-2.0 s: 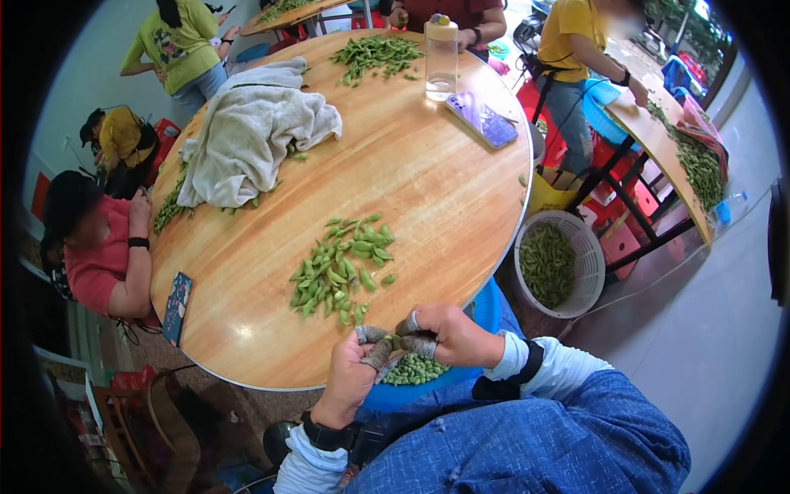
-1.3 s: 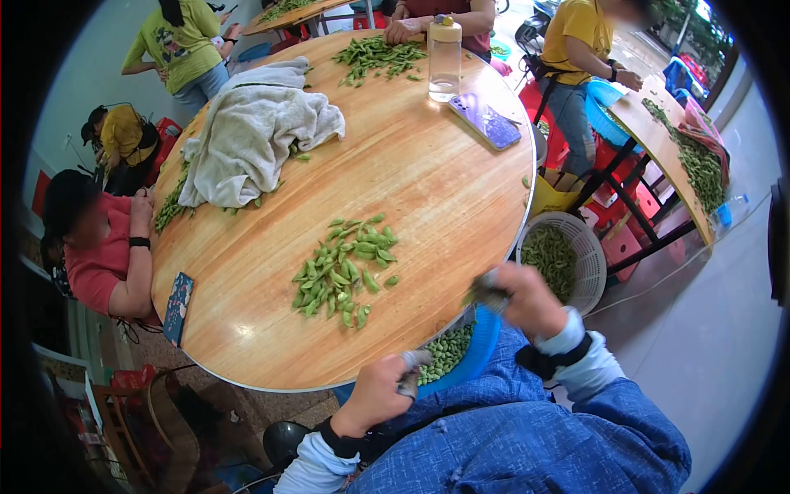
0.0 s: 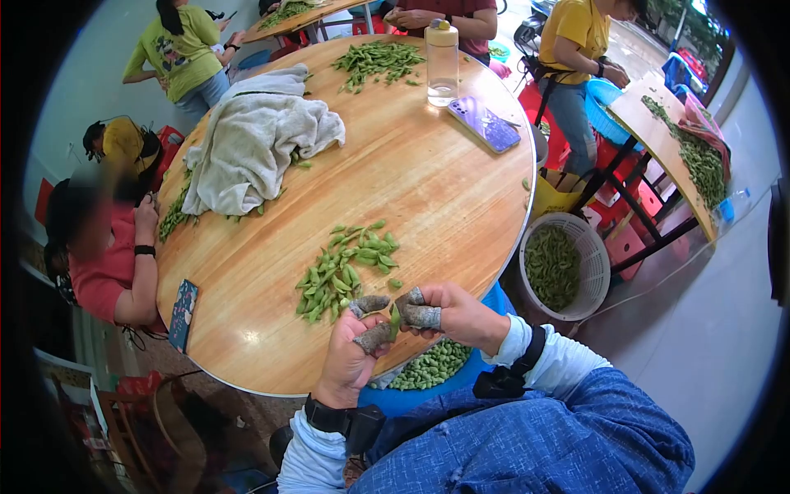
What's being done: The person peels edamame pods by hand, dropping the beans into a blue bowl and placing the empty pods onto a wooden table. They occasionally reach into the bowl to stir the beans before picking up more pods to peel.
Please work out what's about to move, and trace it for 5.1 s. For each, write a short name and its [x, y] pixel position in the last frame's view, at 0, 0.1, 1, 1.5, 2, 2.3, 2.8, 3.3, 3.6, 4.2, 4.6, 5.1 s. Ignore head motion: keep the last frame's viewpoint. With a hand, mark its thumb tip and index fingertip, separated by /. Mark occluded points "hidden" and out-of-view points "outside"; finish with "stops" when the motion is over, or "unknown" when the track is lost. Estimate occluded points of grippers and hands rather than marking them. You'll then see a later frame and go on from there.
green edamame pod: [395, 320] [393, 321] [394, 322] [392, 334] [394, 340] [388, 344] [531, 238] hidden hidden hidden hidden hidden
green edamame pod: hidden hidden hidden hidden hidden hidden hidden hidden hidden hidden [368, 295] [389, 312]
left hand: [386, 327]/[379, 298] [384, 328]/[378, 299] [395, 336]/[382, 327] [399, 347]/[395, 340] [389, 343]/[396, 349] [388, 347]/[396, 339] [366, 314]/[363, 310] [363, 305]/[360, 298] [372, 287]/[361, 286] [361, 296]/[354, 295] [367, 305]/[358, 301] [392, 321]/[384, 308]
right hand: [404, 312]/[398, 321] [405, 314]/[399, 324] [403, 316]/[398, 320] [399, 331]/[394, 333] [403, 346]/[398, 339] [417, 351]/[406, 341] [540, 250]/[536, 237] [464, 287]/[459, 273] [437, 297]/[432, 282] [430, 304]/[425, 289] [417, 309]/[412, 294] [403, 300]/[394, 300]

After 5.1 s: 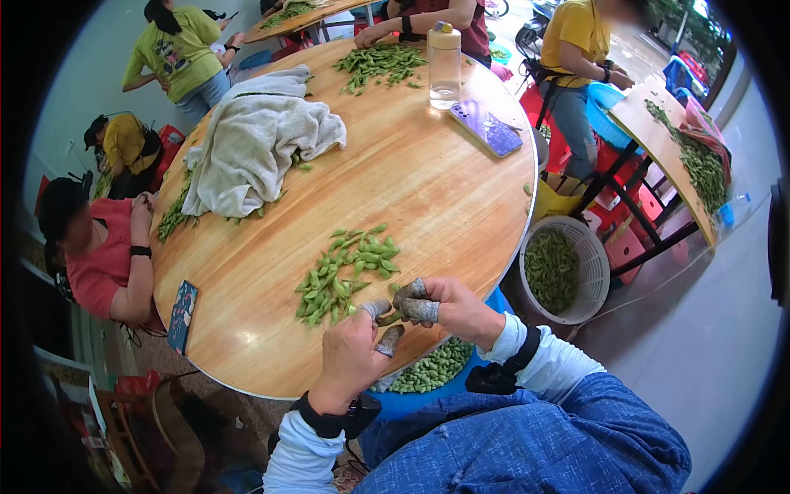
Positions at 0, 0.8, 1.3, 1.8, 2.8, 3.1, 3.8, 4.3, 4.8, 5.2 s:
green edamame pod: [390, 317] [392, 322] [396, 324] [386, 328] [385, 330] [391, 327] [379, 336] [373, 344] [527, 261] hidden
left hand: [392, 326]/[385, 313] [395, 335]/[377, 334] [381, 342]/[378, 342] [390, 338]/[389, 338] [380, 335]/[387, 328] [381, 336]/[382, 327] [387, 347]/[390, 338] [373, 335]/[381, 327] [430, 390]/[438, 381] [380, 356]/[373, 344]
right hand: [404, 306]/[395, 305] [407, 319]/[399, 324] [407, 322]/[400, 328] [401, 329]/[390, 328] [398, 339]/[396, 333] [401, 324]/[398, 322] [398, 342]/[390, 336] [400, 351]/[393, 341] [529, 268]/[530, 259] [462, 307]/[453, 294]

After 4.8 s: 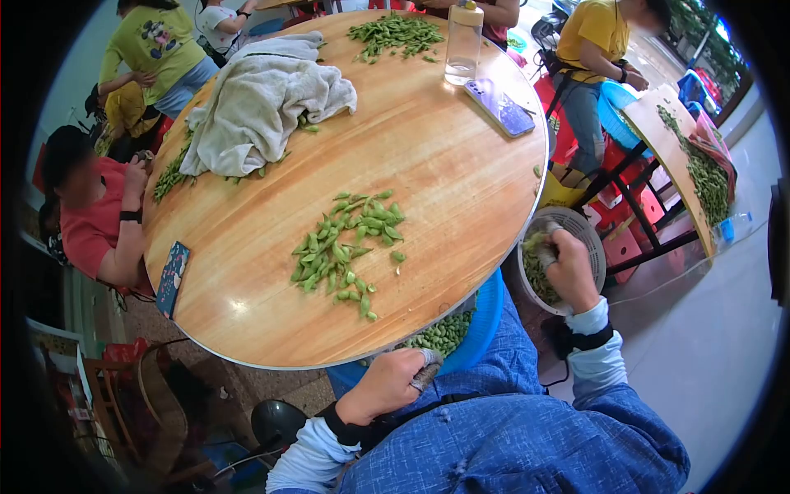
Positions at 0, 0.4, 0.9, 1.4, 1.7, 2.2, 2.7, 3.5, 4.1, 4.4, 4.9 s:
green edamame pod: hidden hidden hidden hidden hidden [357, 291] [347, 287] [331, 324] [388, 318] [391, 312] [397, 336]
left hand: [427, 367]/[436, 358] [378, 327]/[371, 314] [369, 338]/[371, 328] [411, 381]/[423, 368] [412, 380]/[430, 366] [352, 302]/[347, 292] [347, 302]/[331, 277] [337, 333]/[308, 311] [390, 328]/[388, 307] [385, 324]/[383, 311] [382, 326]/[396, 331]
right hand: [537, 248]/[538, 239] [467, 280]/[460, 266] [373, 284]/[362, 276] [379, 276]/[372, 267] [380, 271]/[374, 265] [385, 273]/[381, 266] [405, 293]/[398, 282] [436, 322]/[421, 311] [395, 319]/[386, 310] [399, 314]/[389, 305] [410, 331]/[398, 319]

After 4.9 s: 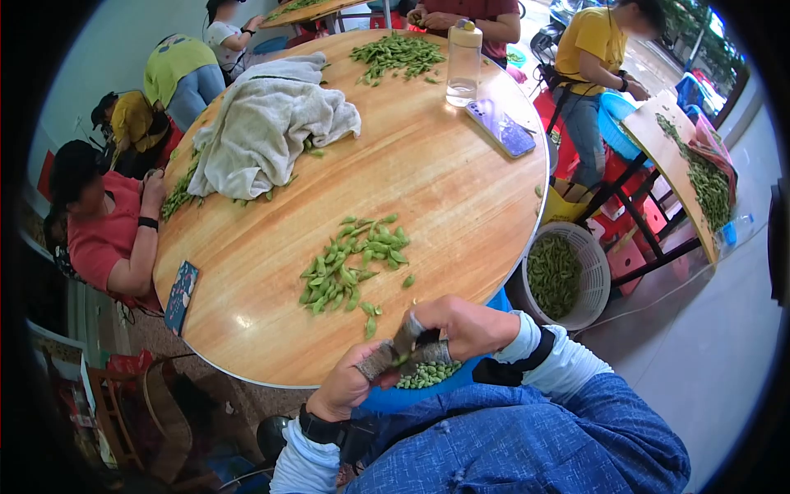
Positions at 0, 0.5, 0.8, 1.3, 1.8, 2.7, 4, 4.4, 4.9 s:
green edamame pod: [402, 357] [389, 325] [391, 329] [393, 330] [395, 329] [392, 334] [394, 324] [394, 323] [383, 322]
left hand: [388, 348]/[402, 351] [384, 336]/[385, 336] [388, 340]/[384, 337] [394, 347]/[385, 343] [395, 343]/[385, 342] [380, 338]/[393, 339] [398, 342]/[392, 337] [394, 344]/[387, 331] [379, 329]/[382, 329]
right hand: [414, 353]/[404, 341] [403, 325]/[391, 319] [404, 330]/[394, 326] [403, 331]/[400, 329] [408, 330]/[399, 332] [403, 330]/[393, 335] [403, 328]/[396, 331] [404, 323]/[395, 327] [396, 336]/[388, 332]

